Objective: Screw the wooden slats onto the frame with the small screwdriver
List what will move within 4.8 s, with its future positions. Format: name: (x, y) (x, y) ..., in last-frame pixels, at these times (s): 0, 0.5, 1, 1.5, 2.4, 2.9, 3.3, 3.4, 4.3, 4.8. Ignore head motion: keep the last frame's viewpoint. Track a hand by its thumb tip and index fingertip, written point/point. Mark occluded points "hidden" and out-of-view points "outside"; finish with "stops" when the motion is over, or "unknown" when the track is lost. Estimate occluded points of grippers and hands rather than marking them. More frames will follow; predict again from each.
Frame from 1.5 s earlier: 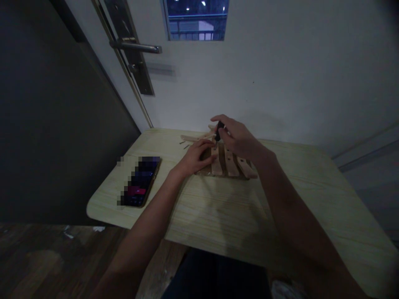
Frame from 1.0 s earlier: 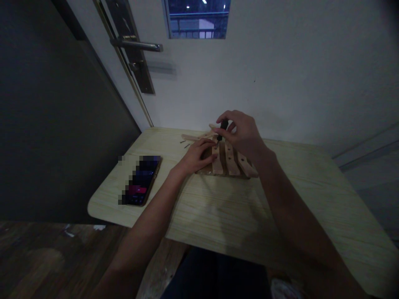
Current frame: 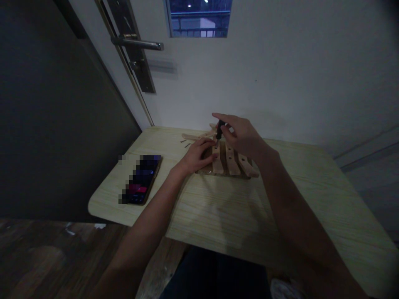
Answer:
right hand: (222, 128)/(211, 118) (218, 128)/(214, 121) (218, 127)/(214, 125) (220, 129)/(216, 118) (223, 128)/(216, 122) (224, 129)/(213, 118) (214, 131)/(218, 129) (217, 127)/(215, 125) (220, 126)/(211, 120) (219, 124)/(209, 122)

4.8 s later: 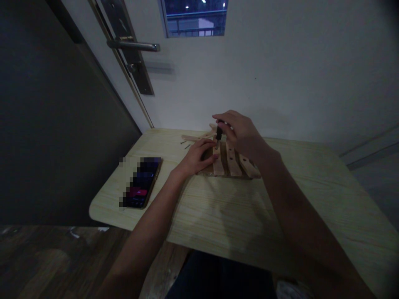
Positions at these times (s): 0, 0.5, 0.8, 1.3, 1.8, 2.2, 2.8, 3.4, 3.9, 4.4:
right hand: (218, 124)/(209, 122) (218, 125)/(215, 124) (223, 126)/(215, 123) (224, 127)/(213, 123) (212, 130)/(219, 125) (222, 129)/(213, 122) (221, 130)/(215, 121) (216, 130)/(217, 125) stops

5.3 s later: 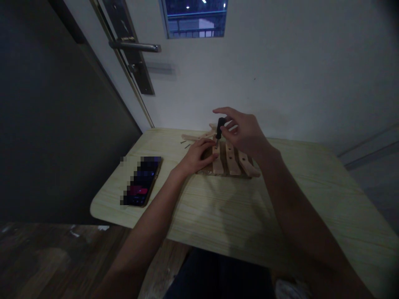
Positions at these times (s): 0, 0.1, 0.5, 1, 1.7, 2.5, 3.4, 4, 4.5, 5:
right hand: (222, 130)/(212, 115) (219, 130)/(214, 119) (220, 129)/(212, 119) (217, 128)/(211, 124) (224, 130)/(211, 120) (219, 128)/(213, 122) (216, 129)/(212, 121) (223, 126)/(211, 120) (220, 128)/(213, 121) (218, 127)/(213, 123)

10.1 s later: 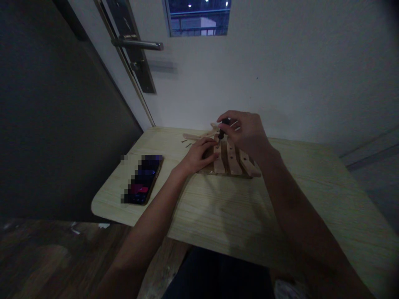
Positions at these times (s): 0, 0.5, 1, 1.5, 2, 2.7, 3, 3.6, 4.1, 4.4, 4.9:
right hand: (219, 126)/(215, 124) (222, 126)/(216, 117) (222, 122)/(214, 118) (217, 123)/(223, 124) (214, 125)/(223, 127) (224, 128)/(216, 120) (217, 127)/(215, 124) (221, 128)/(216, 120) (214, 129)/(212, 125) (220, 128)/(213, 123) (223, 127)/(214, 118)

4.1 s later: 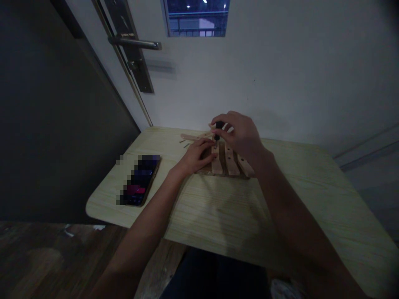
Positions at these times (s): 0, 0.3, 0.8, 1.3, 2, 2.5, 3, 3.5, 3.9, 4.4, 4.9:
right hand: (212, 130)/(210, 126) (217, 129)/(210, 124) (220, 129)/(212, 119) (214, 130)/(211, 123) (218, 128)/(212, 117) (213, 128)/(221, 124) (224, 124)/(217, 115) (210, 128)/(218, 125) (220, 129)/(212, 123) (222, 128)/(213, 118) (221, 127)/(215, 119)

